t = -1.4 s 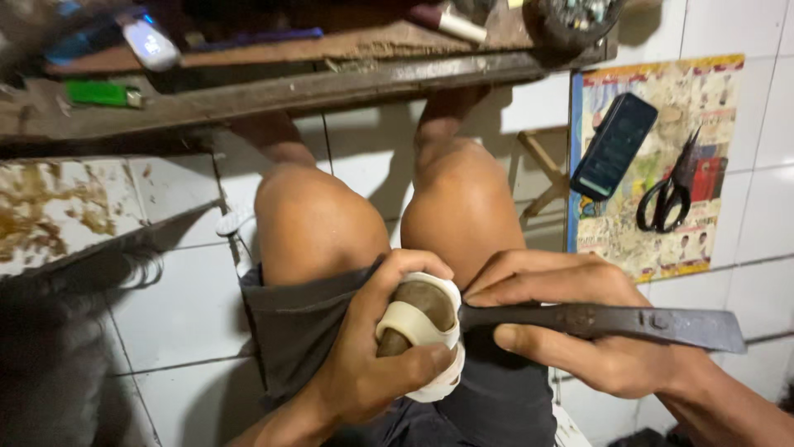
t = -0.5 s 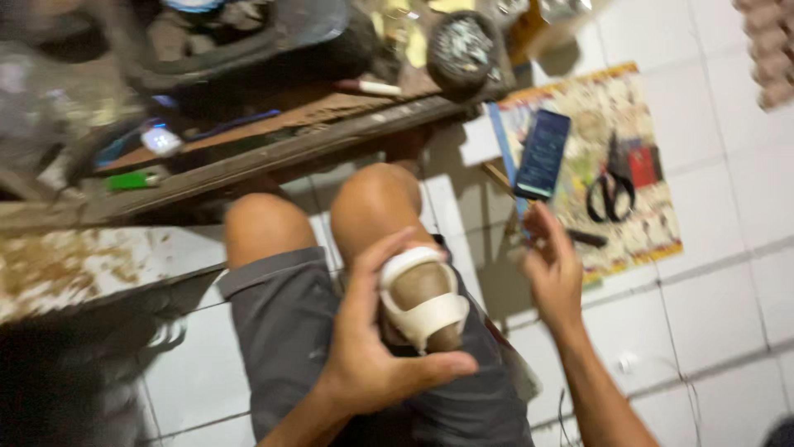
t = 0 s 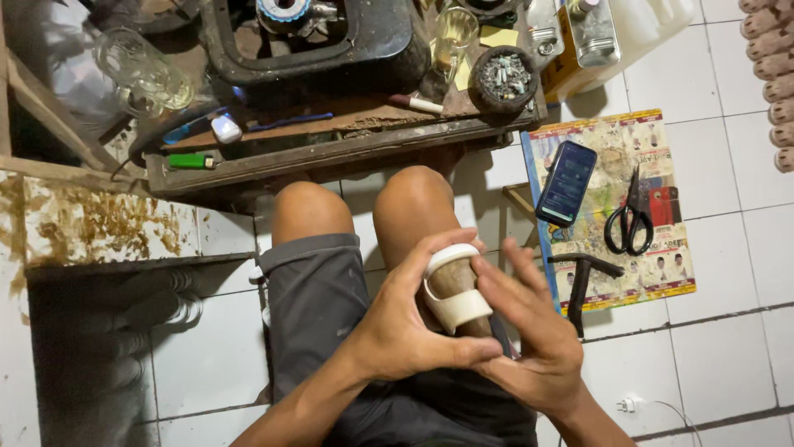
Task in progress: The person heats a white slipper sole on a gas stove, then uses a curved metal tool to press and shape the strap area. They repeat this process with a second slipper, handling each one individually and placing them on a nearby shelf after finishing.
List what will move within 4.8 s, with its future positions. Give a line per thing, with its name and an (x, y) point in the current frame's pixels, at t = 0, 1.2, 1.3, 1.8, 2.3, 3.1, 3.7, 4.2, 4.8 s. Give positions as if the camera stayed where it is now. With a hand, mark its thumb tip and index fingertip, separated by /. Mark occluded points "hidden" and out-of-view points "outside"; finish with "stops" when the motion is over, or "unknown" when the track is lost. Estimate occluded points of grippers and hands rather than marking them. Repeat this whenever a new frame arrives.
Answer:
cream sandal with white sole on a last: (458, 293) (476, 349) (472, 349) (457, 244) (463, 252) (444, 313) (459, 346) (446, 342) (451, 358)
left hand: (491, 358)/(472, 237) (439, 308)/(478, 287) (440, 308)/(477, 285) (463, 267)/(468, 213) (461, 255)/(475, 229) (404, 275)/(465, 254) (469, 369)/(427, 302) (456, 350)/(400, 323) (457, 377)/(397, 336)
right hand: (456, 345)/(478, 272) (497, 397)/(472, 279) (488, 405)/(466, 282) (484, 302)/(532, 216) (472, 264)/(479, 211) (474, 349)/(452, 277) (458, 363)/(506, 340) (437, 369)/(486, 342) (465, 379)/(500, 356)

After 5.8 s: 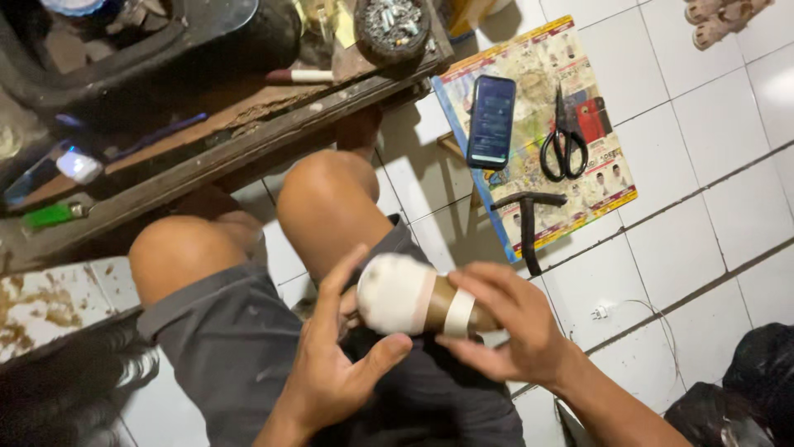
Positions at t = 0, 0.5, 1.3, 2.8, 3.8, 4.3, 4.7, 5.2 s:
cream sandal with white sole on a last: (424, 300) (549, 107) (540, 115) (285, 296) (285, 312) (283, 315) (284, 318) (292, 308)
left hand: (402, 340)/(367, 259) (370, 288)/(369, 256) (367, 286)/(374, 266) (267, 336)/(279, 250) (252, 337)/(294, 272) (254, 339)/(292, 274) (258, 346)/(284, 270) (261, 336)/(267, 261)
right hand: (450, 340)/(459, 279) (531, 114)/(561, 112) (553, 124)/(585, 99) (345, 341)/(354, 244) (351, 309)/(315, 268) (348, 314)/(312, 272) (352, 313)/(314, 270) (365, 293)/(320, 261)

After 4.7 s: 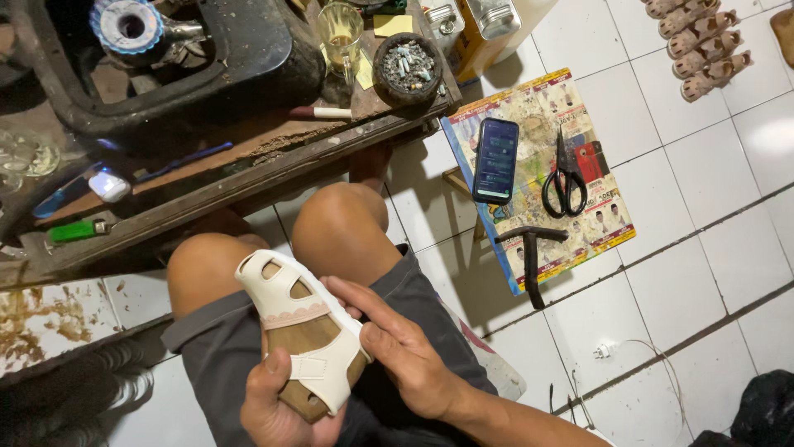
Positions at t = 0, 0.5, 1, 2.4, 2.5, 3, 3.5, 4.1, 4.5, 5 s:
cream sandal with white sole on a last: (301, 333) (313, 321) (337, 331) (300, 388) (256, 397) outside outside hidden outside outside
left hand: (277, 359)/(301, 288) (282, 347)/(289, 278) (327, 361)/(283, 285) outside/(194, 369) outside/(148, 424) outside unknown
right hand: (368, 329)/(332, 288) (380, 311)/(337, 280) (382, 325)/(348, 290) (348, 446)/(337, 326) outside/(305, 333) (274, 379)/(236, 340) outside unknown

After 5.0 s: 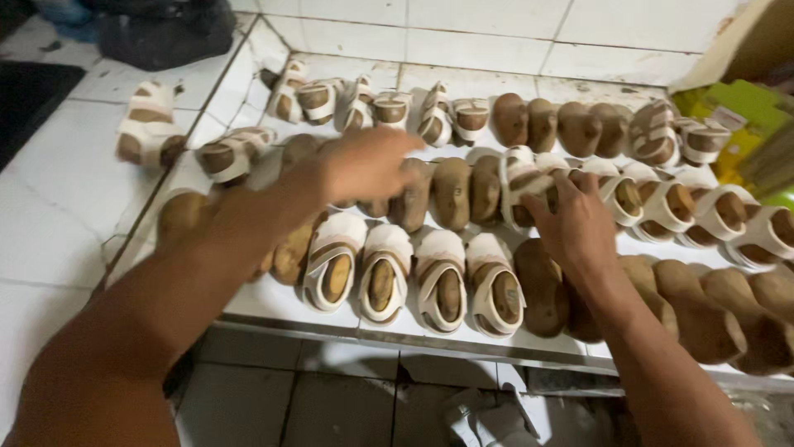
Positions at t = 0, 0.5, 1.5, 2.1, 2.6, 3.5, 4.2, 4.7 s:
cream sandal with white sole on a last: (526, 186) (526, 189) (526, 189) (526, 189) (526, 189) (505, 190) (723, 292) hidden
cream soleless sandal on a last: (236, 153) (229, 144) outside outside (609, 351) (675, 353) outside outside
grey-brown wooden shoe last: (298, 153) (298, 153) (296, 157) (264, 160) (264, 160) (264, 160) hidden hidden
grey-brown wooden shoe last: (339, 170) (339, 170) (336, 167) (299, 164) (299, 164) (299, 164) hidden hidden
grey-brown wooden shoe last: (376, 177) (376, 177) (376, 177) (374, 169) (340, 173) (340, 173) hidden hidden
grey-brown wooden shoe last: (411, 194) (411, 194) (411, 194) (410, 182) (377, 177) (377, 177) hidden hidden
tan wooden shoe last: (450, 192) (450, 192) (450, 192) (450, 192) (449, 180) (412, 179) hidden hidden
tan wooden shoe last: (486, 189) (486, 189) (486, 189) (486, 189) (483, 183) (452, 167) hidden hidden
left hand: (417, 173)/(422, 146) (253, 155)/(245, 132) (347, 175)/(346, 160) (410, 204)/(421, 185) (500, 222)/(505, 187) (519, 221)/(519, 169) outside outside
right hand: (524, 199)/(555, 176) (526, 224)/(540, 191) outside/(626, 440) outside (639, 294)/(607, 264) (700, 300)/(671, 273) outside outside

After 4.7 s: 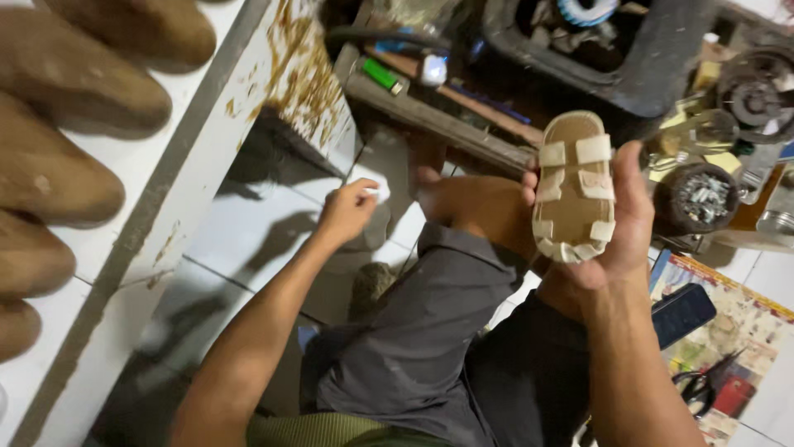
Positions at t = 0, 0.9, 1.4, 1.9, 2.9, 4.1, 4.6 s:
cream soleless sandal on a last: (574, 186) (566, 202) (541, 229) (566, 291) (480, 362) hidden hidden
white rubber sole: hidden hidden (321, 213) (321, 225) (321, 245) hidden hidden
left hand: (378, 192)/(379, 179) (344, 266)/(337, 246) (289, 228)/(335, 216) (348, 216)/(353, 222) (315, 248)/(326, 240) unknown
right hand: (633, 140)/(553, 139) (592, 219)/(548, 220) (595, 197)/(539, 195) (614, 249)/(558, 242) (501, 368)/(485, 318) (629, 336)/(672, 333) (629, 334)/(669, 331)

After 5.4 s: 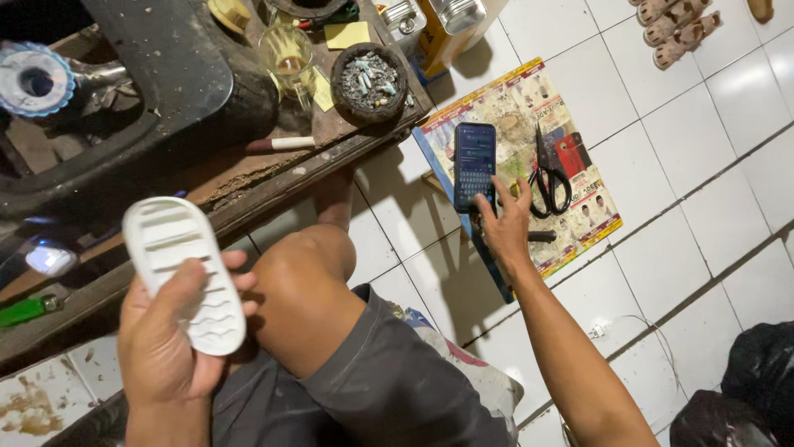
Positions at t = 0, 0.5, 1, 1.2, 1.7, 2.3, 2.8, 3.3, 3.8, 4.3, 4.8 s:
cream soleless sandal on a last: hidden hidden hidden hidden hidden (211, 142) (139, 52) outside outside outside outside
white rubber sole: (185, 273) (167, 248) (58, 160) (8, 120) outside outside outside outside (48, 286) (21, 294) (56, 284)
left hand: (180, 256)/(186, 223) (150, 245)/(174, 216) outside outside outside outside outside outside (9, 299)/(27, 281) outside outside/(27, 227)
right hand: (473, 195)/(488, 173) (471, 179)/(495, 151) (459, 209)/(475, 184) (403, 324)/(394, 313) (336, 377)/(330, 380) (200, 76)/(167, 112) outside/(110, 17) outside outside outside outside

